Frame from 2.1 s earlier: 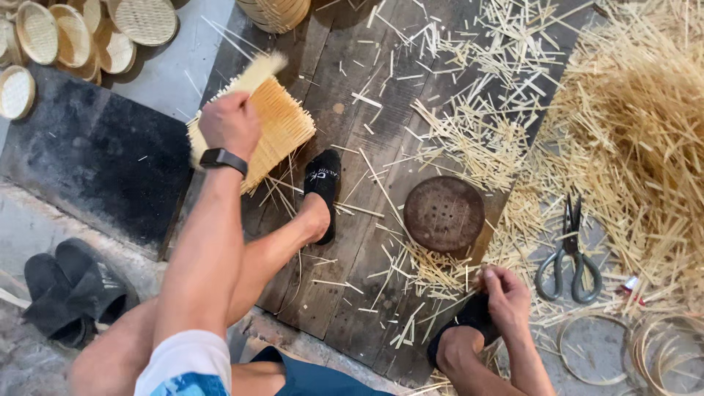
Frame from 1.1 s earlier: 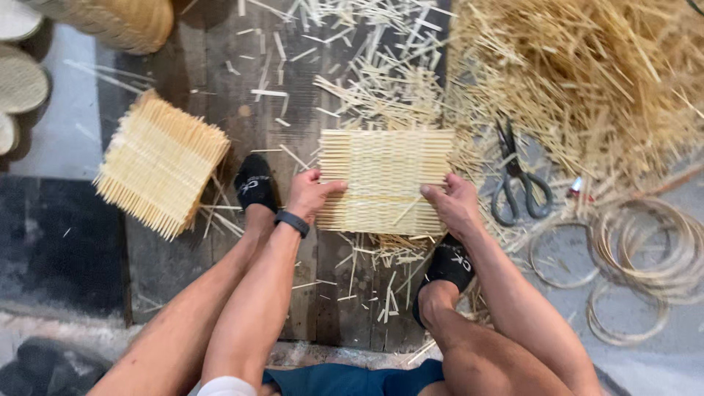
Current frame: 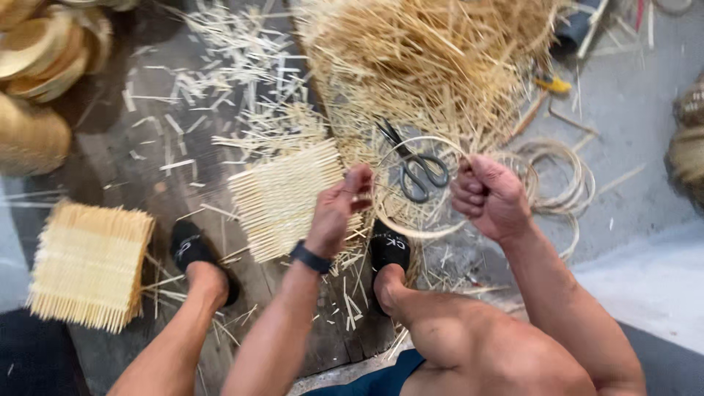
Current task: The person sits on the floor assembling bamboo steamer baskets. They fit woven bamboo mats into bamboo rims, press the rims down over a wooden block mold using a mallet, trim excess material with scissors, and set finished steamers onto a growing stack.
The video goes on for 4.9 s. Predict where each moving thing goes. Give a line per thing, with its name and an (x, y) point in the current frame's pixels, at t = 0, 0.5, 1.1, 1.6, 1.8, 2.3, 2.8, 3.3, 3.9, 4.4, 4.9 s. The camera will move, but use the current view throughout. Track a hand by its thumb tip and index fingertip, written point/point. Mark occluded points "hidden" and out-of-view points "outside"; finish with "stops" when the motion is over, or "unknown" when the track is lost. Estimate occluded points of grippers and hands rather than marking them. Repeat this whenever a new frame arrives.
thin bamboo rim ring: (424, 187) (364, 268) (317, 265) (285, 226) (285, 229) (268, 210) (277, 199) (290, 233) (267, 196) (259, 200) (292, 208)
left hand: (353, 177)/(369, 174) (309, 181)/(347, 202) (256, 174)/(291, 216) (240, 173)/(256, 183) (256, 174)/(256, 195) (229, 170)/(243, 190) (249, 197)/(251, 192) (272, 192)/(260, 214) (228, 187)/(239, 206) (216, 180)/(228, 199) (258, 187)/(265, 208)
right hand: (484, 158)/(470, 170) (337, 219)/(327, 206) (294, 206)/(293, 196) (334, 142)/(333, 167) (328, 150)/(349, 177) (332, 166)/(325, 172) (323, 164)/(323, 174) (306, 180)/(324, 193) (331, 166)/(316, 182) (328, 169)/(314, 186) (333, 148)/(343, 172)

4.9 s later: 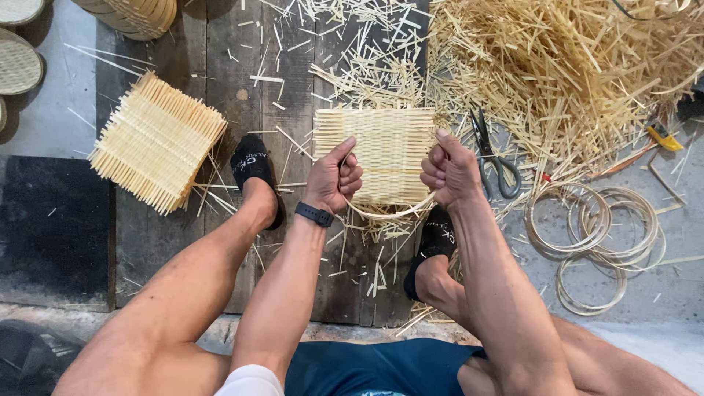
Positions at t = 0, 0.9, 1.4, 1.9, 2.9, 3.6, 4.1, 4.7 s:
woven bamboo mat: (377, 154) (377, 154) (377, 154) (377, 154) (385, 147) (376, 164) (374, 169) (408, 150)
thin bamboo rim ring: (391, 174) (371, 162) (372, 161) (371, 163) (381, 163) (377, 172) (374, 173) hidden
left hand: (349, 140)/(347, 163) (337, 156)/(332, 154) (338, 159)/(333, 152) (338, 162)/(333, 156) (373, 129)/(370, 128) (371, 133)/(366, 139) (370, 124)/(363, 145) (387, 182)/(381, 173)
right hand: (442, 129)/(441, 157) (407, 156)/(411, 150) (406, 152)/(410, 148) (405, 153)/(409, 149) (355, 211)/(356, 171) (380, 132)/(382, 140) (381, 125)/(388, 150) (516, 192)/(526, 193)

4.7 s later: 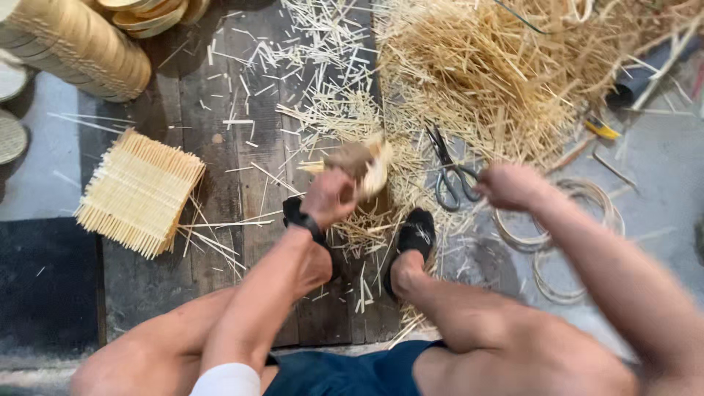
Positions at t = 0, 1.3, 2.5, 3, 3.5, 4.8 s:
woven bamboo mat: (368, 165) (358, 179) (364, 188) (354, 184) (356, 188) (357, 192)
thin bamboo rim ring: hidden (359, 178) (362, 185) (355, 186) (358, 190) (356, 195)
round wooden mold with block handle: (350, 163) (364, 180) (363, 186) (358, 185) (363, 191) (359, 197)
large dark scissors: (449, 169) (401, 193) (409, 180) (409, 178) (403, 182) (395, 186)
left hand: (357, 197)/(350, 190) (374, 200)/(350, 162) (358, 209)/(358, 165) (369, 200)/(343, 160) (367, 210)/(358, 166) (356, 218)/(356, 173)
right hand: (475, 190)/(484, 191) (392, 204)/(403, 225) (416, 196)/(435, 183) (415, 194)/(434, 178) (409, 195)/(425, 178) (402, 196)/(421, 185)

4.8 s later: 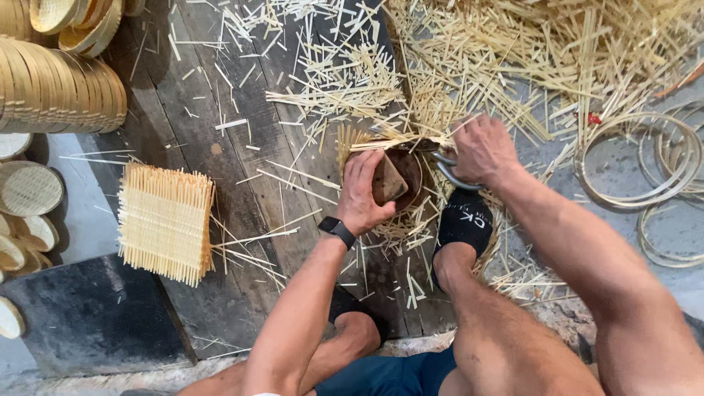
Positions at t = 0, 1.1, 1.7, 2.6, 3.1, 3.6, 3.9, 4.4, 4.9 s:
woven bamboo mat: (385, 173) (380, 170) (381, 173) (401, 185) (394, 186) (397, 176) (396, 176) (374, 165) (391, 160)
thin bamboo rim ring: (385, 176) (380, 171) (381, 173) (401, 185) (394, 186) (397, 176) (396, 176) (374, 165) (391, 160)
round wooden mold with block handle: (388, 178) (383, 173) (382, 175) (399, 192) (395, 188) (396, 174) (396, 177) (387, 174) (400, 169)
large dark scissors: (435, 151) (445, 146) (506, 108) stops
left hand: (390, 202)/(379, 150) (388, 199)/(382, 149) (387, 196)/(379, 147) (402, 151)/(396, 143) (369, 177)/(359, 175) (361, 175)/(369, 177) (380, 199)/(382, 193) (365, 187)/(357, 167) (377, 153)/(375, 146)
right hand: (446, 156)/(471, 137) (463, 156)/(479, 135) (485, 137)/(516, 130) (423, 169)/(428, 167) (428, 184)/(427, 186) (427, 181)/(421, 182) (423, 191)/(421, 193) (429, 177)/(428, 174) (389, 181)/(402, 166)

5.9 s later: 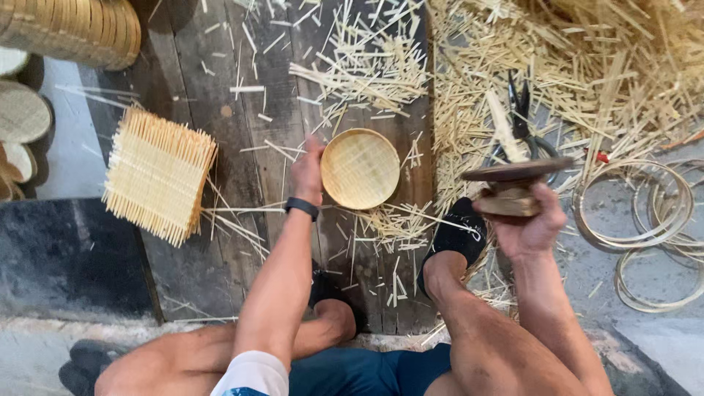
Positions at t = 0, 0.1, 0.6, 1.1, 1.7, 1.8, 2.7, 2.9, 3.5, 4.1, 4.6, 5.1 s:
woven bamboo mat: (360, 168) (361, 167) (315, 94) hidden hidden hidden hidden hidden hidden hidden hidden hidden
thin bamboo rim ring: (360, 168) (361, 167) (315, 94) hidden hidden hidden hidden hidden hidden hidden hidden hidden
round wooden mold with block handle: (514, 185) (526, 186) (511, 189) (478, 172) (376, 157) (376, 157) (376, 157) (376, 157) hidden hidden hidden hidden
woven bamboo mat: hidden hidden hidden (150, 164) (150, 164) (149, 163) (190, 103) (323, 139) (374, 163) (376, 179) stops
woven bamboo mat: hidden hidden hidden hidden hidden hidden (252, 135) (248, 154) stops
thin bamboo rim ring: (632, 206) (632, 206) (632, 206) (632, 206) (632, 206) (632, 206) (632, 206) (632, 206) (632, 206) (632, 206) (616, 235) (670, 345)
left hand: (310, 136)/(326, 149) (303, 147)/(313, 149) (284, 108)/(284, 108) (373, 121)/(376, 132) (249, 152)/(227, 131) (210, 158)/(182, 139) (222, 130)/(223, 132) (351, 180)/(356, 178) (340, 173)/(335, 163) (321, 185)/(304, 167) (268, 159)/(238, 142) (452, 261)/(466, 237)
right hand: (538, 189)/(512, 170) (553, 190)/(522, 174) (535, 190)/(515, 174) (500, 175)/(481, 162) (429, 172)/(423, 170) (434, 175)/(428, 173) (447, 170)/(436, 171) (461, 155)/(434, 160) (420, 166)/(425, 152) (519, 176)/(538, 170) (573, 247)/(575, 248) (610, 278)/(606, 276)

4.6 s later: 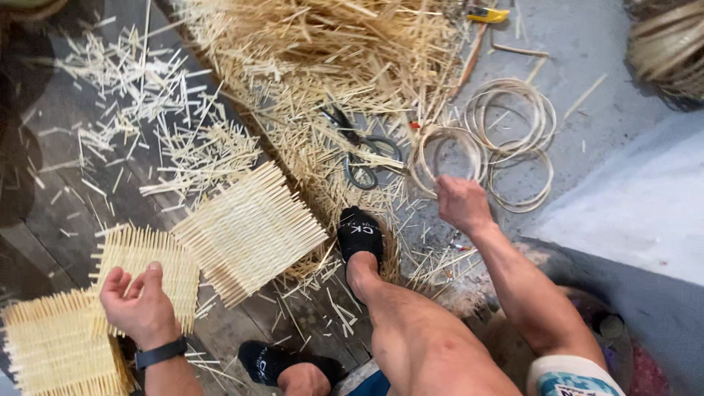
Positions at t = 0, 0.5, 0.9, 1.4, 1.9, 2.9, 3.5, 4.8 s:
thin bamboo rim ring: (447, 161) (453, 206) (317, 293) (278, 236) (254, 223) (236, 222) (256, 210) (260, 208)
left hand: (157, 265)/(121, 267) (299, 247)/(287, 223) (211, 235)/(250, 247) (186, 202)/(239, 200) (174, 193)/(197, 210) (178, 217)/(199, 223) (225, 221)/(221, 219) (234, 221)/(229, 219)
right hand: (439, 186)/(440, 186) (423, 191)/(418, 192) (266, 253)/(266, 242) (249, 188)/(243, 170) (251, 142)/(263, 171) (263, 170)/(266, 174) (286, 181)/(287, 172) (281, 178)/(283, 169)

